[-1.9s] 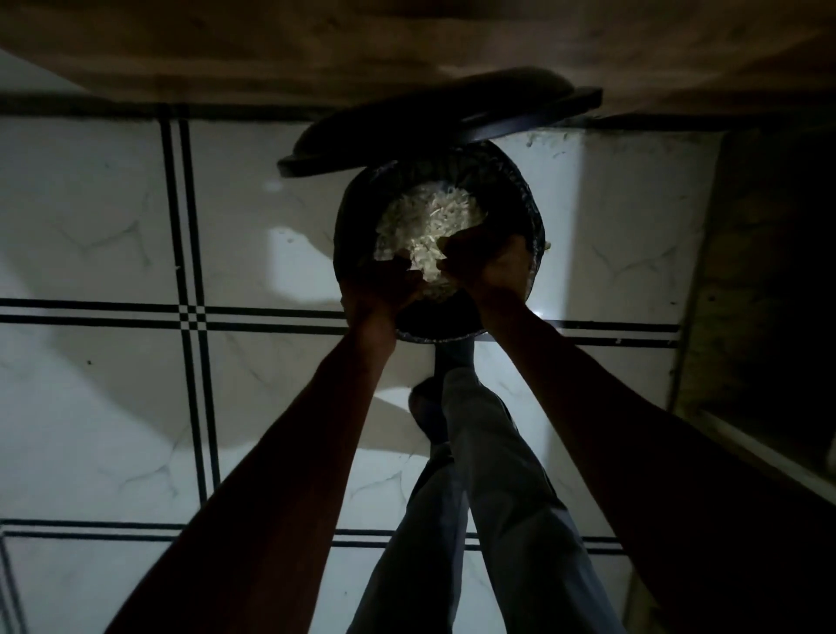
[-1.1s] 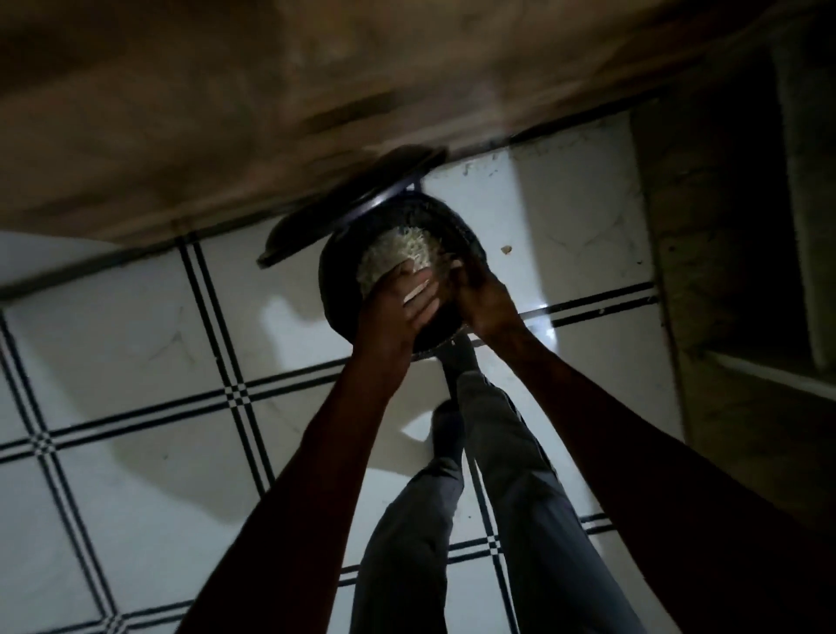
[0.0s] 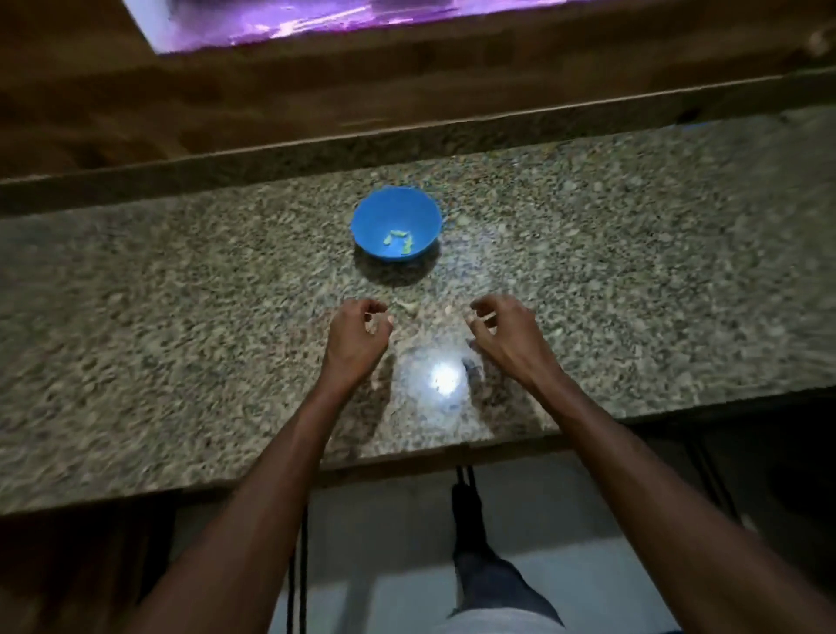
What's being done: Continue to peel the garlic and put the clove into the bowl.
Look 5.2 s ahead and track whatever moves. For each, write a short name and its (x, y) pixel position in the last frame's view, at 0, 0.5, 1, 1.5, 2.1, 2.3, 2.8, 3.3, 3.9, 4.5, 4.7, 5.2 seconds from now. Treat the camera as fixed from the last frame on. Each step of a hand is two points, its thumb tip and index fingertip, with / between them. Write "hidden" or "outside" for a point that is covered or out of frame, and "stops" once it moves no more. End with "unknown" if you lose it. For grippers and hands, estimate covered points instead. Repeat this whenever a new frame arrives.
small peeled garlic clove: (452, 311) (445, 310) (405, 234) (393, 233) stops
garlic bulb piece with stem: (408, 309) (408, 309) (406, 312) (406, 294) (403, 295) (400, 297) (402, 308) (406, 327) (397, 325) (400, 330) (401, 325) (408, 315)
left hand: (387, 320)/(382, 314) (390, 325)/(385, 302) (406, 310)/(403, 309) (403, 298)/(404, 298) (395, 301)/(386, 290) (392, 303)/(390, 291) (401, 309)/(395, 306) (404, 336)/(411, 332) (389, 328)/(393, 331) (392, 336)/(387, 331) (393, 331)/(388, 324) (380, 319)/(381, 324)
right hand: (470, 318)/(473, 306) (459, 318)/(454, 318) (410, 230)/(407, 230) (410, 293)/(405, 291) (407, 301)/(403, 298) (404, 303)/(405, 299) (404, 306)/(402, 300) (402, 329)/(405, 325) (397, 324)/(399, 321) (410, 325)/(401, 321) (412, 321)/(402, 320) (421, 311)/(406, 309)

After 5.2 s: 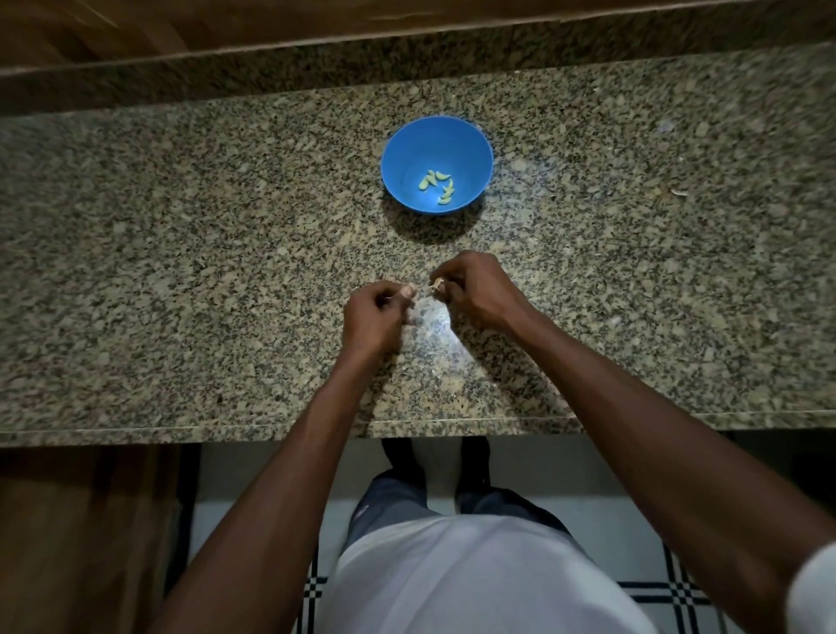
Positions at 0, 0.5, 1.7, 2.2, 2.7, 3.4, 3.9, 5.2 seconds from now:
garlic bulb piece with stem: (439, 284) (451, 257) stops
garlic clove: (408, 292) (435, 290) hidden hidden (448, 294) (439, 283) (436, 290) (443, 298)
left hand: (406, 289)/(406, 293) (430, 299)/(432, 292) (434, 318)/(407, 275) (430, 318)/(406, 274) (434, 317)/(413, 284) (423, 280)/(428, 272) (425, 293)/(427, 286) (404, 319)/(413, 304)
right hand: (455, 284)/(437, 278) (448, 296)/(443, 286) (446, 282)/(453, 297) (446, 287)/(448, 295) (455, 298)/(451, 294) (444, 285)/(441, 286) (437, 302)/(436, 296) (445, 308)/(444, 297)

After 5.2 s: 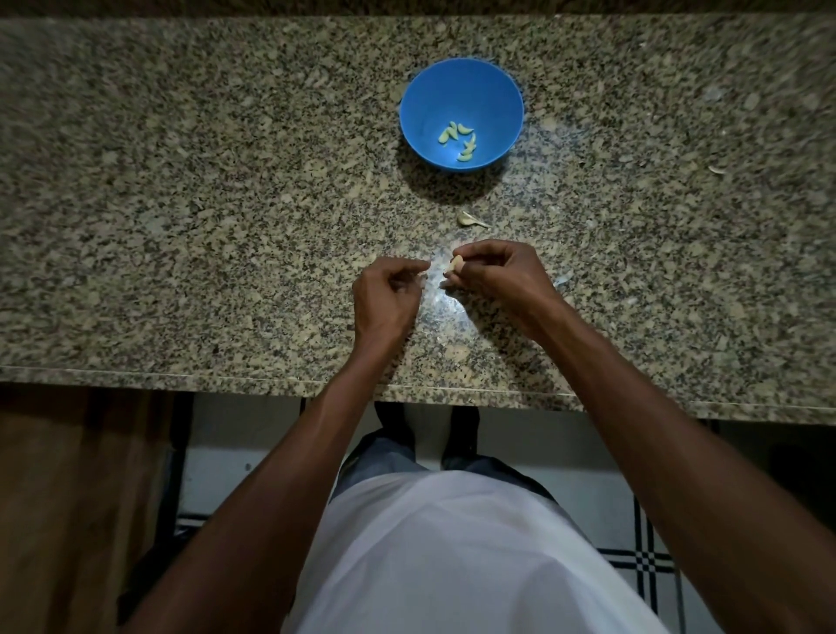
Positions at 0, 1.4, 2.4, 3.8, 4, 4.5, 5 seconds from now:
left hand: (413, 282)/(423, 267) (426, 255)/(429, 264) (440, 275)/(440, 264) (442, 272)/(439, 265) (445, 270)/(435, 266) (445, 269)/(436, 267) (436, 273)/(438, 260)

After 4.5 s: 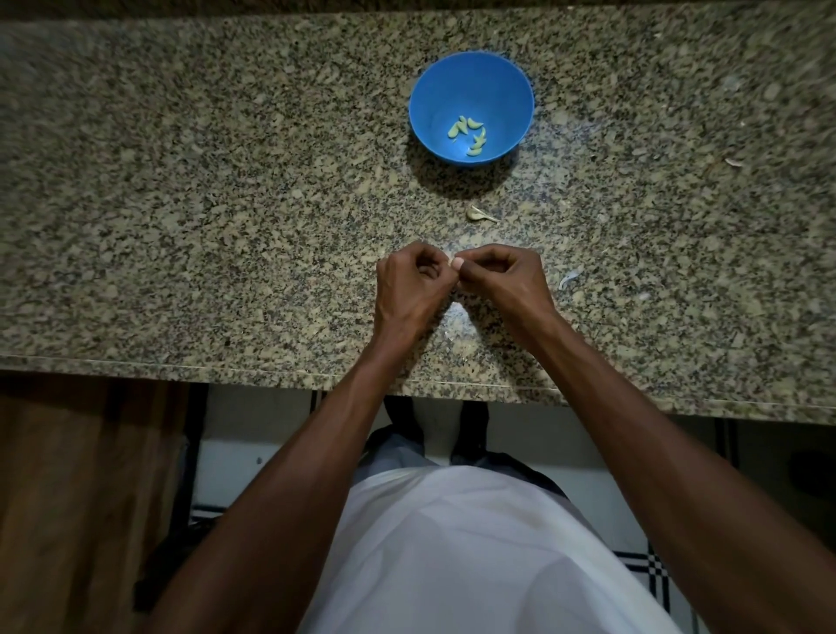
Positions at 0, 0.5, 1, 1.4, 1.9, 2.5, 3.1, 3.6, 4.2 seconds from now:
left hand: (453, 263)/(444, 261) (444, 267)/(446, 254) (448, 252)/(447, 244) (441, 259)/(441, 255) (443, 267)/(443, 266) (431, 264)/(432, 262) (435, 269)/(433, 249) (434, 259)/(434, 251) (435, 263)/(430, 256)
right hand: (459, 266)/(462, 263) (465, 267)/(458, 261) (452, 254)/(461, 238) (448, 261)/(449, 257) (451, 268)/(450, 264) (454, 264)/(452, 257) (454, 258)/(448, 258) (450, 257)/(444, 262) (448, 256)/(444, 266)

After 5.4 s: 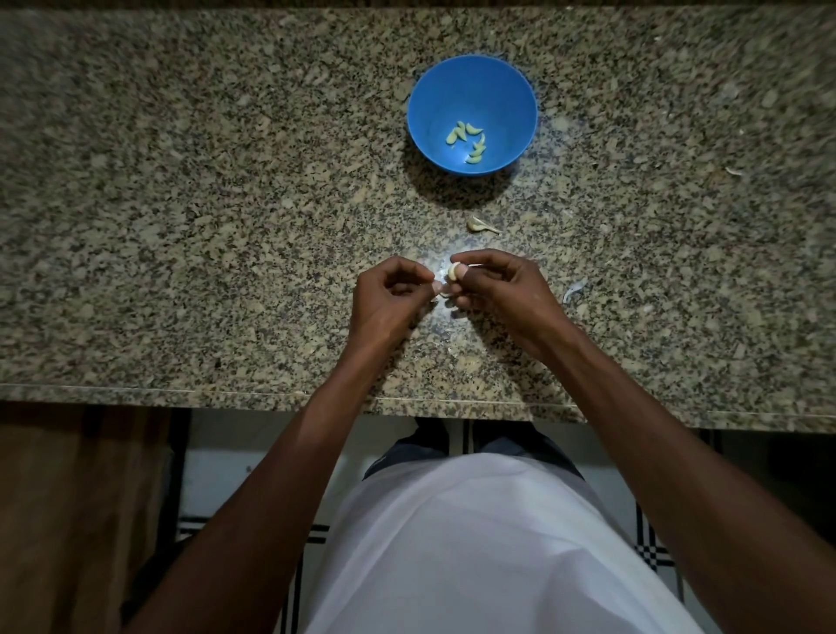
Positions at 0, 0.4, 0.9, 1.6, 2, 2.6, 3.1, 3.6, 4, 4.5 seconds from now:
garlic clove: (453, 272) (450, 274) (446, 271) (449, 275) (445, 264) (445, 253) (442, 260) stops
left hand: (438, 288)/(428, 281) (448, 276)/(447, 262) (443, 280)/(442, 264) (447, 269)/(446, 267) (444, 260)/(439, 265) (444, 256)/(436, 257) (441, 268)/(431, 260) (432, 261)/(429, 261) (434, 260)/(437, 265) (431, 263)/(440, 268)
right hand: (461, 274)/(455, 265) (454, 276)/(453, 261) (450, 284)/(447, 277) (451, 282)/(445, 285) (448, 262)/(450, 266) (451, 256)/(454, 252) (443, 264)/(446, 257) (444, 265)/(442, 260) (448, 272)/(440, 264) (447, 265)/(438, 250)

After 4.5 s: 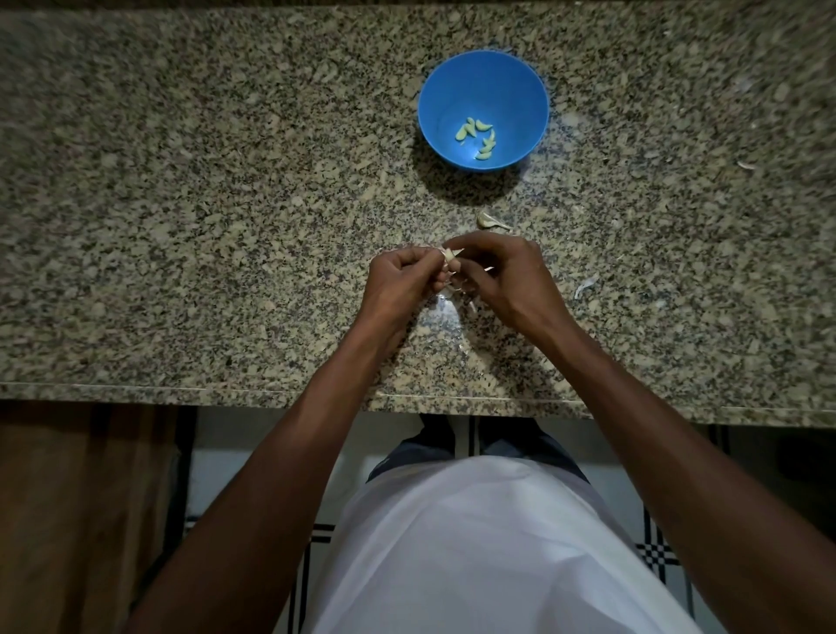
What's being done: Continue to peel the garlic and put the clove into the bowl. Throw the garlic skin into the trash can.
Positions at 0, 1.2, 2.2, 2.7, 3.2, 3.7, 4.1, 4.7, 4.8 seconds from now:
garlic clove: (448, 255) (466, 254) (528, 263) (523, 265) stops
papery garlic skin scraps: hidden (455, 287) (455, 287) (455, 287) (438, 294) (462, 293) (452, 314) (449, 328) (452, 329)
left hand: (442, 260)/(451, 265) (427, 260)/(428, 251) (446, 277)/(438, 260) (415, 276)/(415, 230) (387, 268)/(409, 249) (388, 303)/(406, 264) (435, 326)/(439, 306) (440, 326)/(438, 333) (442, 328)/(442, 334)
right hand: (459, 261)/(450, 246) (473, 265)/(468, 248) (551, 250)/(534, 245) (487, 265)/(474, 274) (451, 292)/(436, 288) (473, 297)/(461, 279) (467, 334)/(448, 317) (468, 334)/(469, 345) (476, 330)/(474, 347)

